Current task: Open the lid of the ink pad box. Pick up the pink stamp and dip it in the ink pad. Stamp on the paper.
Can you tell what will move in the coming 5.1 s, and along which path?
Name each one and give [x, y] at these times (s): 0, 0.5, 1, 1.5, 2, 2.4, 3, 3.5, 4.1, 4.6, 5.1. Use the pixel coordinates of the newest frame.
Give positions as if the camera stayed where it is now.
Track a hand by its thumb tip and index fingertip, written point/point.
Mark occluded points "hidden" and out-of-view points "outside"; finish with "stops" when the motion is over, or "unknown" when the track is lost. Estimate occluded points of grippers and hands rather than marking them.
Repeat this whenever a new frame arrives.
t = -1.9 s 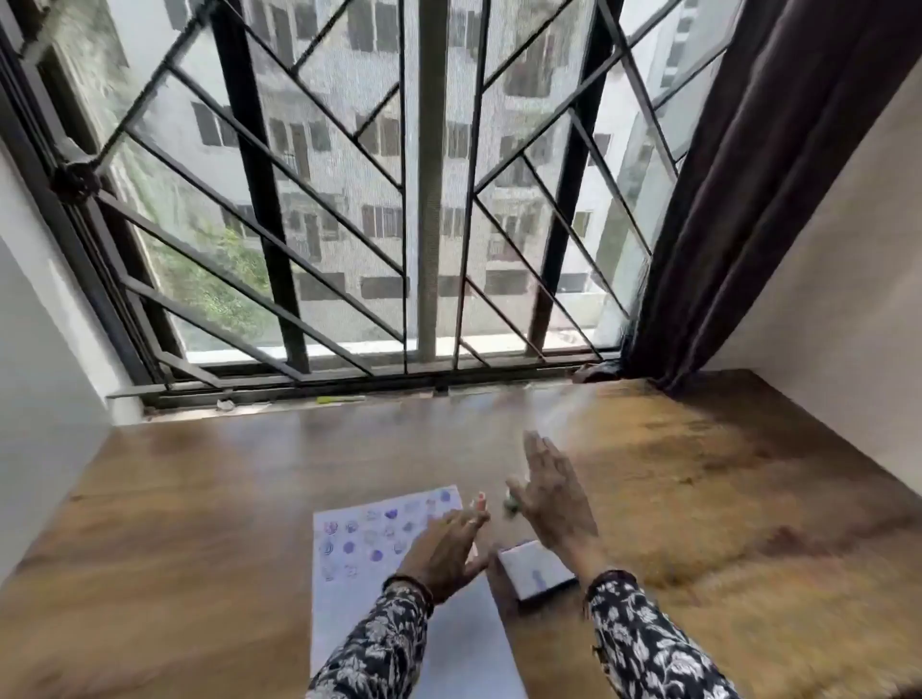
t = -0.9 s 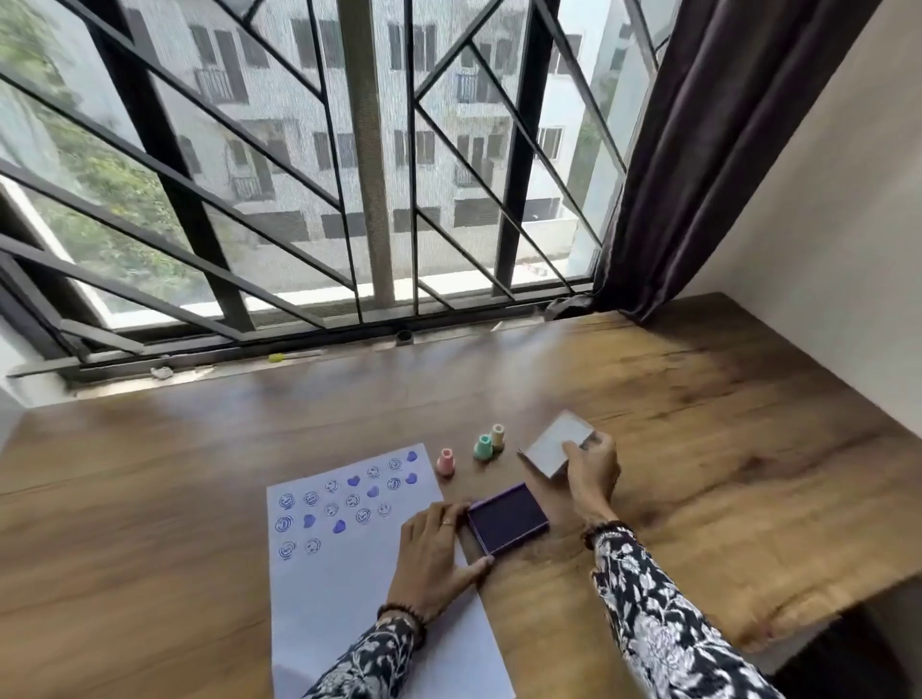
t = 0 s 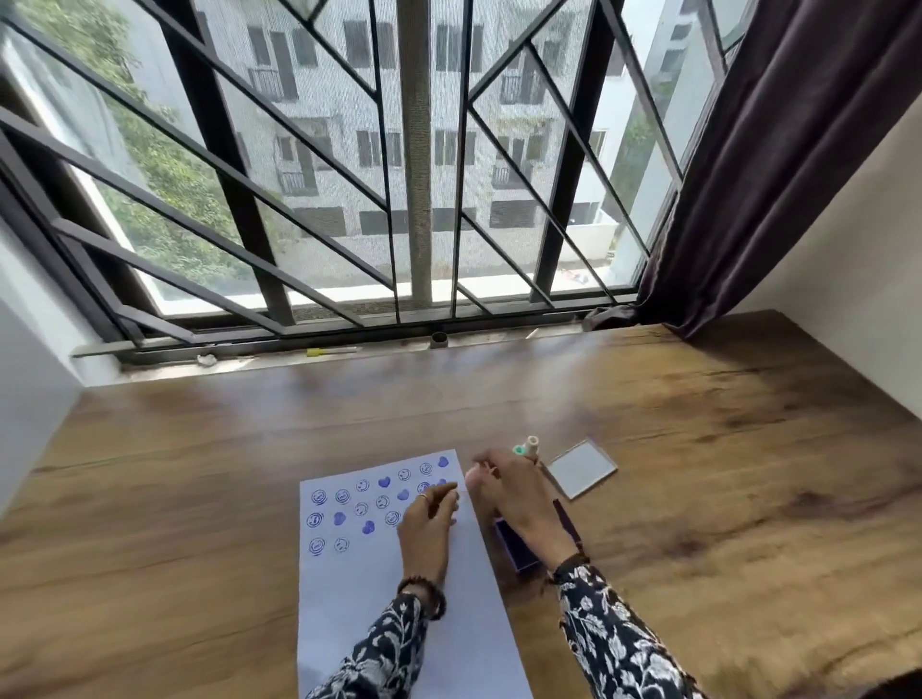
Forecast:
pink stamp: [475, 474] [500, 490] [548, 514] [533, 538] [525, 547] [521, 545] [525, 541] [438, 512] [438, 501] [434, 500] [481, 488]
pink and yellow stamp cap: hidden [488, 490] [485, 514] stops
left hand: [454, 495]/[460, 488] [489, 496]/[497, 489] [489, 512]/[488, 492] [524, 572]/[504, 504] [521, 568]/[503, 506] [520, 570]/[503, 508] [494, 559]/[477, 497] [411, 556]/[369, 501] [411, 559]/[369, 503] [410, 563]/[369, 511] [414, 546]/[379, 497]
right hand: [481, 465]/[477, 462] [499, 490]/[496, 477] [557, 519]/[546, 515] [529, 537]/[525, 531] [521, 546]/[521, 553] [523, 530]/[521, 538] [522, 532]/[520, 536] [433, 505]/[433, 508] [437, 494]/[444, 500] [440, 497]/[438, 502] [475, 488]/[474, 499]

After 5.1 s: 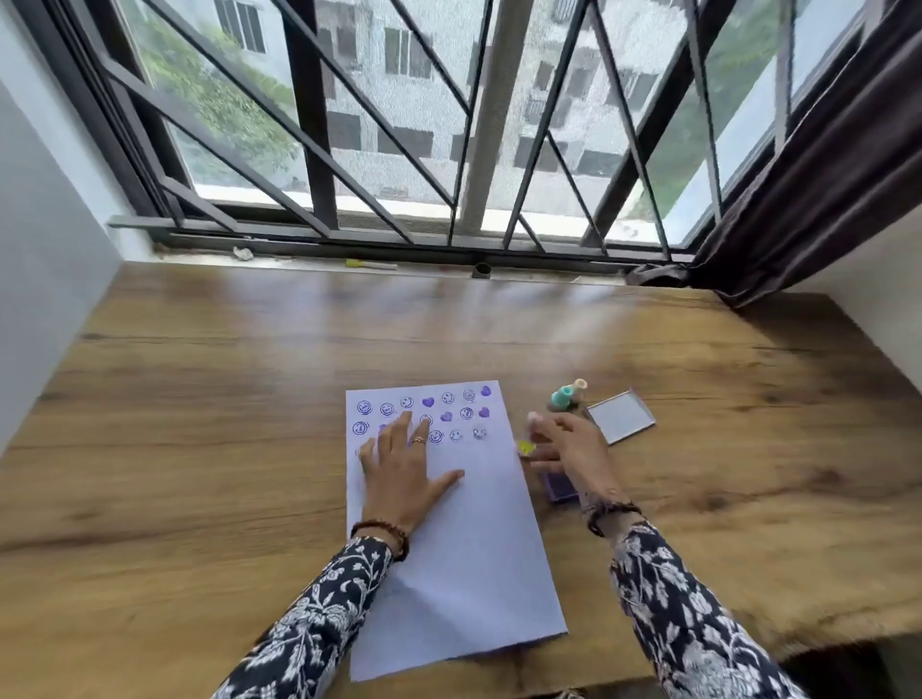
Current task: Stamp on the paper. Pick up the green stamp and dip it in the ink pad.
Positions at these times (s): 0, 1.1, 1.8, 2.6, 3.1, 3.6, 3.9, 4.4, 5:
pink stamp: [534, 421] [562, 422] [533, 380] [529, 390] stops
green stamp: [562, 396] [562, 396] [564, 398] [572, 417] [589, 453] [569, 484] [563, 485] [560, 480] [505, 427]
pink and yellow stamp cap: [524, 448] [543, 422] hidden hidden hidden hidden hidden hidden hidden
green stamp cap: hidden hidden hidden [568, 414] [541, 446] [538, 459] [536, 458] [536, 461] [458, 448]
left hand: [458, 465]/[426, 415] [542, 423]/[553, 422] [529, 392]/[519, 377] [566, 417]/[566, 409] [544, 451]/[544, 439] [537, 466]/[540, 455] [535, 467]/[538, 454] [538, 471]/[541, 456] [464, 460]/[460, 440]
right hand: [529, 419]/[528, 430] [560, 422]/[565, 411] [575, 387]/[566, 369] [579, 417]/[579, 403] [605, 453]/[596, 441] [568, 481]/[565, 469] [560, 474]/[558, 466] [559, 480]/[555, 474] [498, 421]/[502, 422]

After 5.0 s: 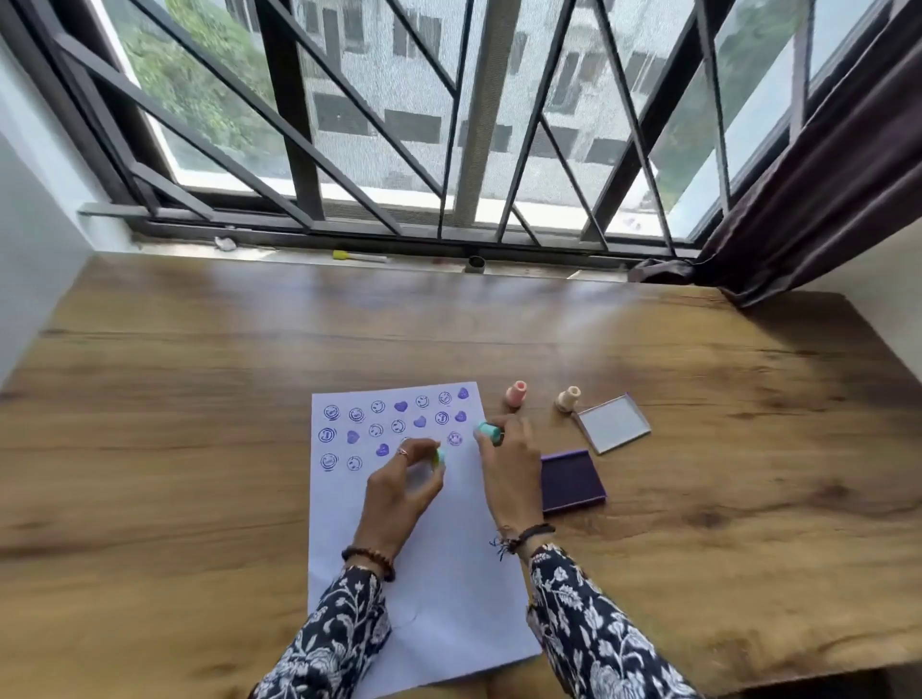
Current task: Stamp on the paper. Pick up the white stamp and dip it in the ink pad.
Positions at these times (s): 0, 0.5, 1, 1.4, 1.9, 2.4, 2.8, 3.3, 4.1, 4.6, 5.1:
green stamp: [488, 434] [480, 433] [480, 432] [512, 418] [514, 451] [533, 443] [544, 405] [537, 395] stops
cream white stamp: [568, 399] [568, 399] [568, 399] [568, 399] [568, 399] [568, 399] [570, 397] [573, 393] [559, 435] [576, 472] [569, 487]
green stamp cap: [436, 457] [433, 460] [435, 460] [431, 455] [489, 448] [522, 440] hidden hidden hidden hidden hidden
white stamp cap: hidden hidden hidden hidden hidden hidden hidden hidden [557, 433] [520, 450] [526, 471]
left hand: [442, 470]/[439, 448] [439, 470]/[435, 445] [440, 472]/[437, 446] [437, 466]/[434, 444] [484, 448]/[493, 439] [516, 448]/[522, 433] [522, 434]/[524, 406] [509, 426]/[509, 412] [563, 439]/[559, 425] [524, 459]/[522, 444] [526, 478]/[533, 466]
right hand: [480, 429]/[485, 429] [480, 428]/[481, 423] [487, 427]/[478, 425] [508, 415]/[506, 414] [512, 456]/[517, 436] [537, 444]/[537, 426] [547, 400]/[547, 385] [568, 376]/[572, 366] [578, 429]/[572, 423] [591, 474]/[581, 466] [566, 479]/[569, 480]

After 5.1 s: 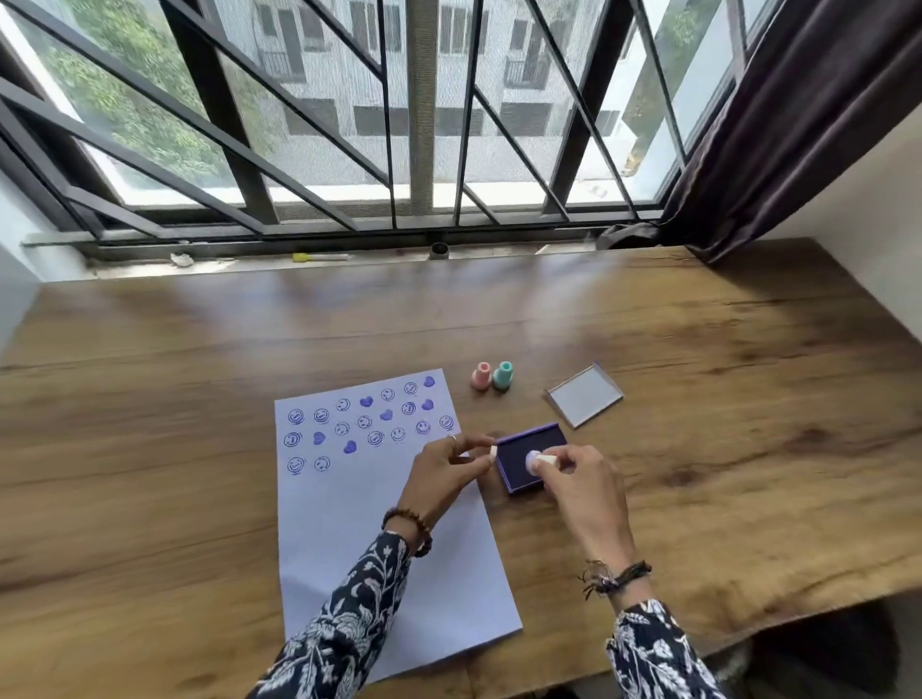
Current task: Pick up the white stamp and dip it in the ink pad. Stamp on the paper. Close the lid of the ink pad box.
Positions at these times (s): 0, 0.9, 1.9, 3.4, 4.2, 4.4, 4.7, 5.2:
cream white stamp: [540, 463] [520, 462] [406, 463] [319, 485] [446, 493] [474, 483] [515, 414] [523, 364]
white stamp cap: [493, 451] [493, 456] [286, 527] [275, 542] [426, 493] [459, 483] hidden hidden
left hand: [493, 458]/[499, 445] [493, 462]/[497, 449] [294, 534]/[299, 514] [284, 553]/[289, 527] [424, 505]/[432, 480] [460, 493]/[460, 467] [501, 452]/[493, 418] [516, 496]/[486, 415]
right hand: [532, 455]/[537, 455] [522, 447]/[520, 450] [399, 457]/[399, 456] [305, 483]/[313, 487] [432, 496]/[431, 484] [468, 479]/[462, 477] [512, 412]/[511, 408] [528, 364]/[528, 339]

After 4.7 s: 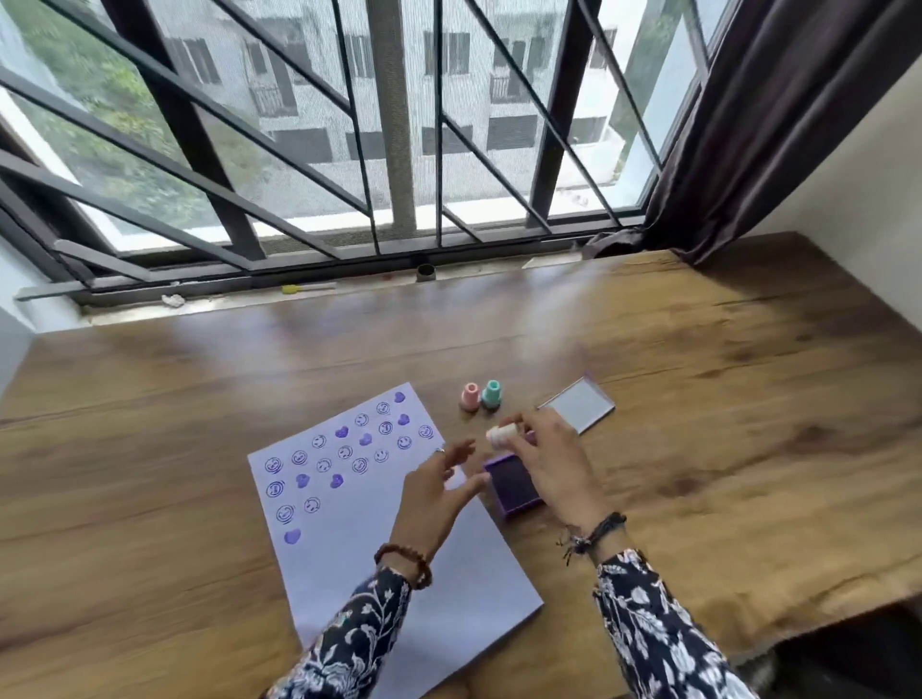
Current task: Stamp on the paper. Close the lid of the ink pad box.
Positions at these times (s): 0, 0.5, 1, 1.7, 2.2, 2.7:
white ink pad lid: [579, 405] [579, 405] [571, 414] [539, 475] [530, 474] [526, 474]
cream white stamp: [503, 435] [510, 382] stops
left hand: [490, 476]/[481, 440] [511, 518]/[476, 437] [511, 515]/[484, 450] [510, 514]/[483, 454] [506, 512]/[481, 452] [501, 513]/[483, 453]
right hand: [499, 433]/[499, 429] [515, 381]/[514, 357] [611, 398]/[610, 397] [511, 522]/[508, 494] [504, 499]/[534, 454] [496, 502]/[536, 457]

